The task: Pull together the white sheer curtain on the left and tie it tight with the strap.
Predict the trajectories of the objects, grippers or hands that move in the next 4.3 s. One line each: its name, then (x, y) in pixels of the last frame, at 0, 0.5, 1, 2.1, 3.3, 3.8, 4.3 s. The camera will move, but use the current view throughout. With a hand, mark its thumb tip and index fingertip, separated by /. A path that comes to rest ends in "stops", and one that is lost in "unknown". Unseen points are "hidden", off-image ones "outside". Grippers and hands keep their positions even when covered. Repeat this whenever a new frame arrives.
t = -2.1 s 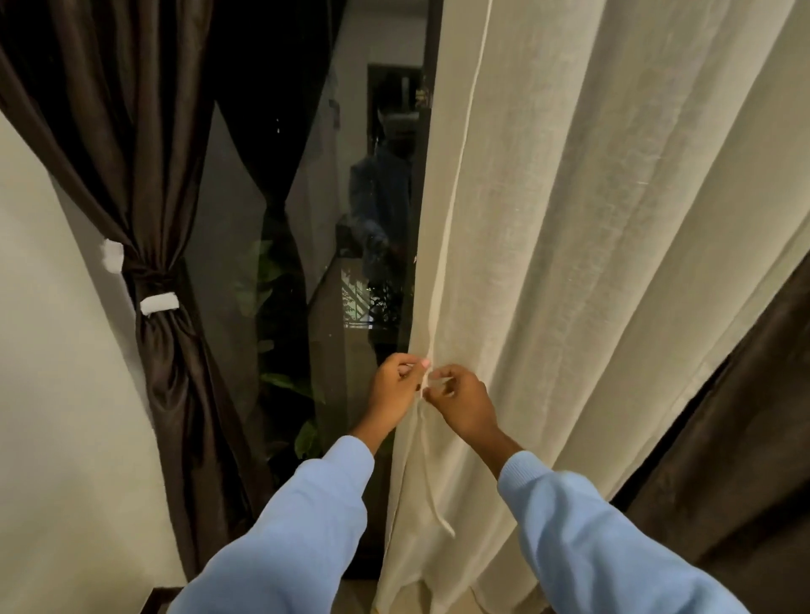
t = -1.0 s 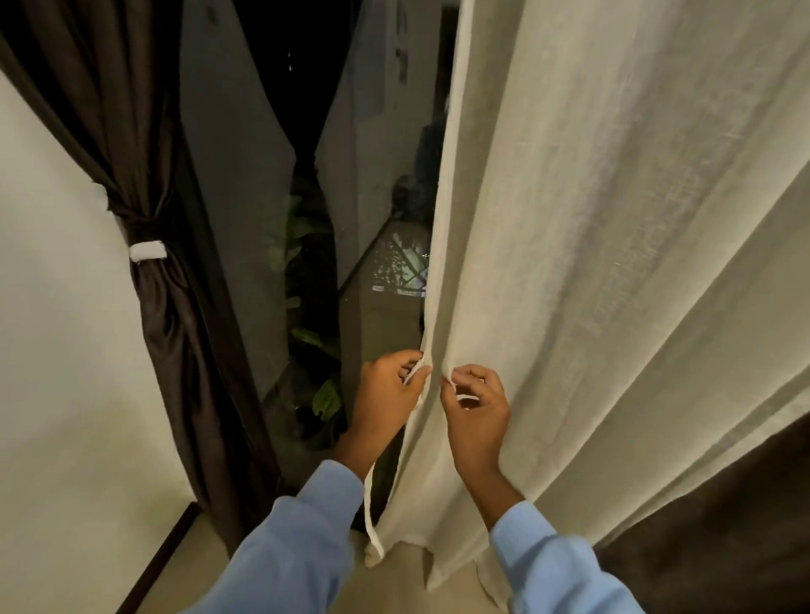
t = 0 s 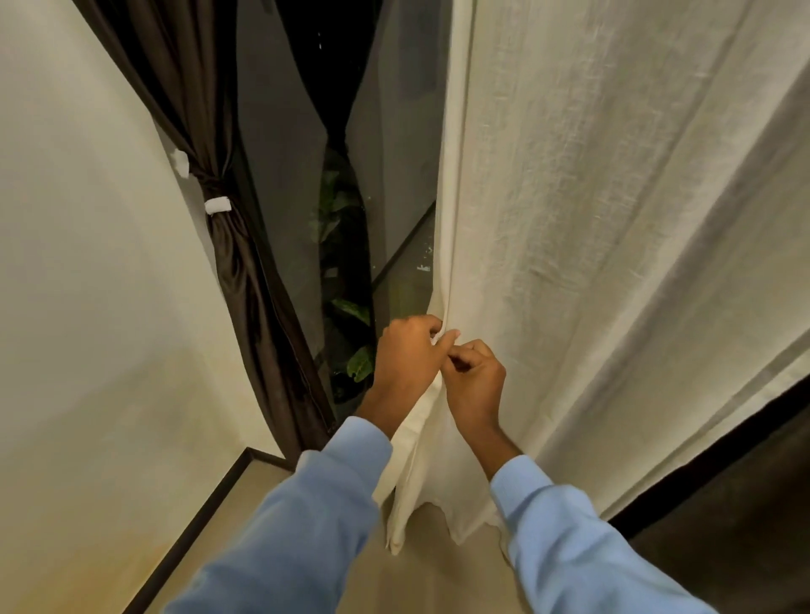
white sheer curtain: (582, 285) (560, 278) (593, 271) (611, 280) (670, 300) (663, 304) (644, 298)
white fabric strap: (405, 443) (396, 430) (406, 425) (443, 425) (570, 485) (554, 481) (552, 479)
left hand: (455, 326)/(436, 345) (429, 318)/(431, 326) (459, 321)/(458, 333) (502, 323)/(495, 343) (597, 368)/(598, 394) (593, 379)/(579, 394) (594, 357)/(577, 369)
right hand: (443, 356)/(437, 354) (539, 343)/(593, 349) (533, 349)/(537, 348) (532, 377)/(570, 357) (596, 397)/(596, 385) (593, 398)/(592, 382) (585, 393)/(579, 383)

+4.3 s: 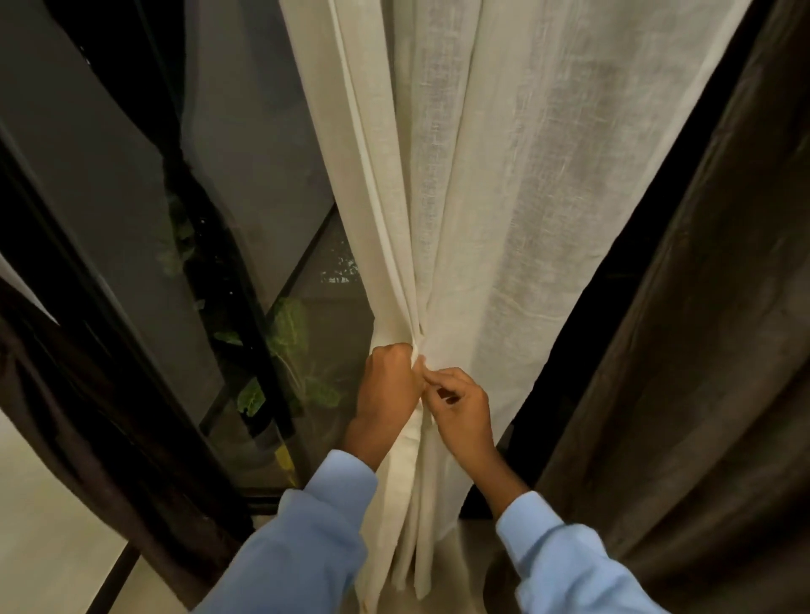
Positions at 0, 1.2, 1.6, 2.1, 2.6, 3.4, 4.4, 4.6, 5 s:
white sheer curtain: (456, 285) (418, 277) (413, 282) (408, 284) (407, 275) (425, 274) (423, 279) (432, 278) (424, 268)
white fabric strap: (399, 475) (391, 463) (388, 465) (418, 429) (401, 416) (515, 355) (430, 359) (433, 360) (420, 348)
left hand: (421, 348)/(412, 362) (408, 350)/(400, 362) (417, 368)/(413, 389) (415, 368)/(406, 384) (432, 327)/(410, 323) (430, 337)/(421, 314) (423, 341)/(412, 325) (428, 337)/(412, 322) (425, 329)/(403, 294)
right hand: (425, 383)/(418, 374) (415, 374)/(413, 353) (405, 386)/(410, 364) (412, 380)/(412, 369) (408, 385)/(406, 374) (499, 339)/(491, 334) (424, 329)/(416, 345) (438, 341)/(425, 340) (464, 330)/(455, 324)

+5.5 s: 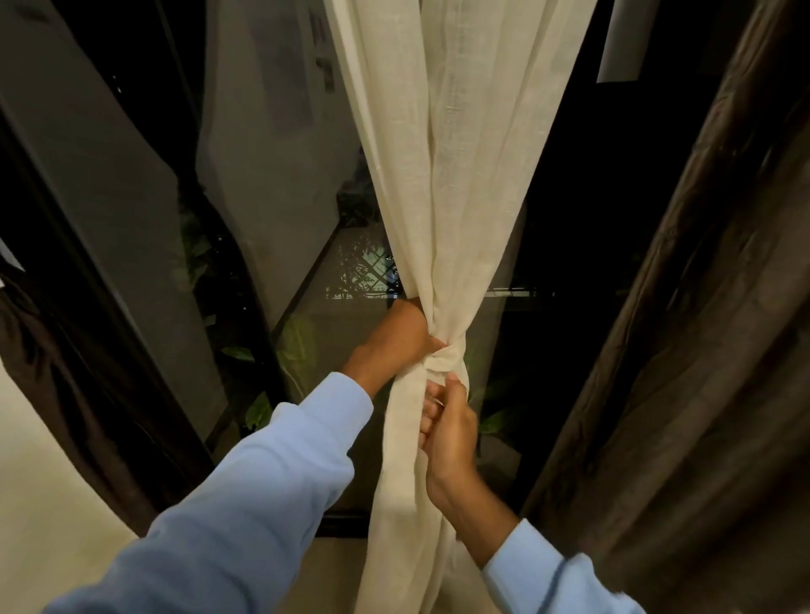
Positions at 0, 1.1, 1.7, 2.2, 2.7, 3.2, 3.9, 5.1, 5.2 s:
white fabric strap: (442, 361) (418, 372) (459, 356) (452, 369) (433, 368) (432, 359) (439, 359) (439, 353) (433, 350)
left hand: (449, 338)/(428, 309) (447, 335)/(425, 301) (437, 362)/(438, 339) (447, 370)/(442, 340) (430, 381)/(416, 339) (401, 357)/(383, 359) (447, 350)/(443, 340) (426, 352)/(429, 354) (422, 351)/(426, 351)
right hand: (441, 376)/(417, 384) (399, 394)/(397, 419) (501, 339)/(492, 341) (467, 336)/(465, 339) (411, 386)/(425, 350) (428, 368)/(453, 351) (432, 377)/(428, 365) (440, 348)/(438, 338) (435, 345)/(432, 336)

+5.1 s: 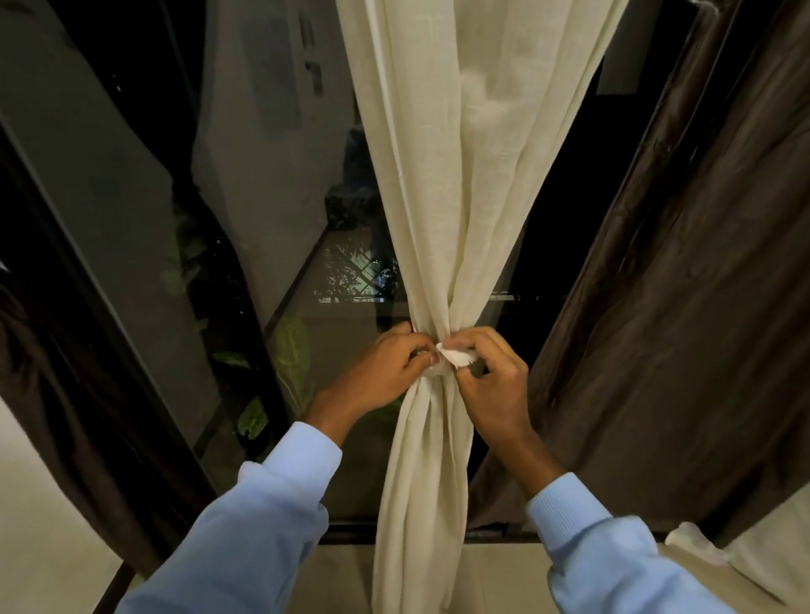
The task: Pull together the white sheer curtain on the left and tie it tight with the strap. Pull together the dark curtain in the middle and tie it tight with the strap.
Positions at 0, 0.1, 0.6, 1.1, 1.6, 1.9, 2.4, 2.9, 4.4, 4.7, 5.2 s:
white sheer curtain: (448, 285) (448, 287) (439, 280) (444, 284) (448, 282) (454, 285) outside stops
white fabric strap: (449, 357) (442, 354) (428, 352) (430, 359) (440, 344) (440, 344) (440, 344) (440, 344) hidden hidden hidden
dark brown satin curtain: (683, 304) (683, 304) (683, 304) (683, 304) (683, 304) (683, 304) (683, 304) (683, 304) outside outside outside
left hand: (435, 356)/(437, 358) (431, 355)/(434, 355) (427, 359)/(426, 353) (442, 363)/(430, 355) (437, 378)/(417, 330) (429, 389)/(422, 407) (484, 446)/(474, 460) (662, 500)/(644, 477) outside outside outside
right hand: (452, 351)/(448, 342) (445, 348)/(442, 340) (442, 350)/(434, 345) (444, 365)/(452, 362) (437, 390)/(445, 374) (441, 406)/(447, 402) (490, 466)/(498, 444) (705, 546)/(726, 513) outside outside outside

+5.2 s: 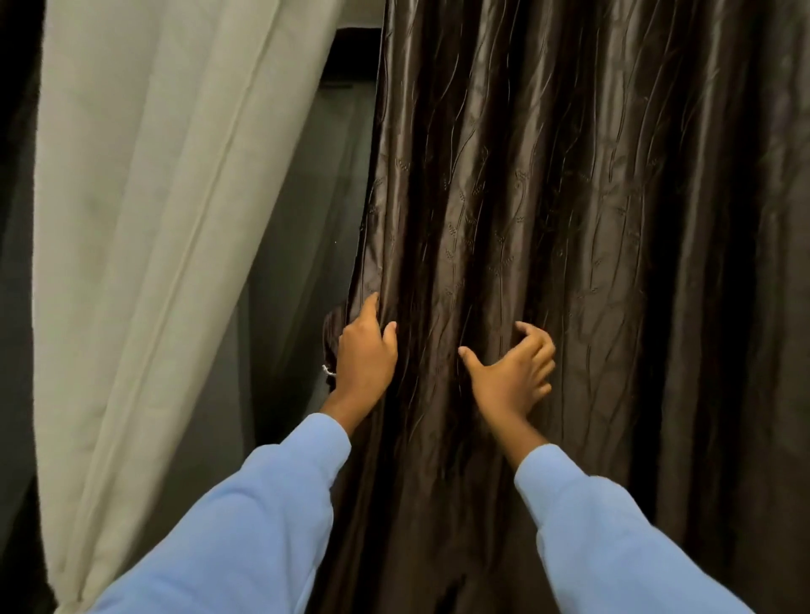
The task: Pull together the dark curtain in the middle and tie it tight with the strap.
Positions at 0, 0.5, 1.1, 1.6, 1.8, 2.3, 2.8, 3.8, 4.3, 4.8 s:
dark brown satin curtain: (570, 304) (558, 310) (561, 302) (553, 304) (558, 305) (573, 317) (608, 322) (596, 318) (545, 311) (537, 321)
left hand: (394, 320)/(375, 288) (431, 330)/(435, 310) (388, 332)/(396, 308) (392, 345)/(403, 318) (398, 345)/(413, 331) (437, 332)/(432, 360) (445, 350)/(445, 352) (430, 359)/(435, 334) (431, 351)/(432, 316) (455, 348)/(449, 343)
right hand: (463, 347)/(517, 327) (459, 354)/(459, 341) (473, 348)/(544, 346) (441, 360)/(438, 359) (423, 362)/(418, 354) (428, 371)/(425, 358) (510, 374)/(515, 351) (592, 355)/(602, 337) (462, 345)/(463, 331) (466, 351)/(463, 340)

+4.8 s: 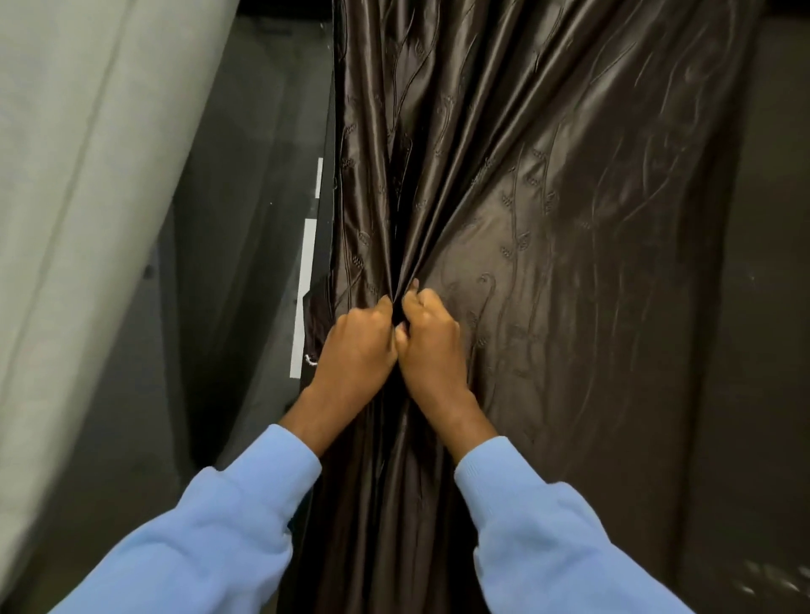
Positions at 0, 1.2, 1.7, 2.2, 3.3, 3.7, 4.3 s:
dark brown satin curtain: (487, 291) (532, 298) (553, 291) (505, 290) (462, 281) (465, 279) (454, 286)
left hand: (393, 317)/(387, 311) (437, 312)/(426, 330) (427, 323)/(421, 334) (423, 323)/(422, 331) (455, 301)/(438, 326) (448, 311)/(439, 326) (456, 315)/(449, 330)
right hand: (405, 321)/(403, 309) (437, 368)/(430, 376) (603, 332)/(722, 322) (571, 299)/(658, 282) (448, 336)/(440, 338) (493, 332)/(494, 324) (509, 319)/(515, 311)

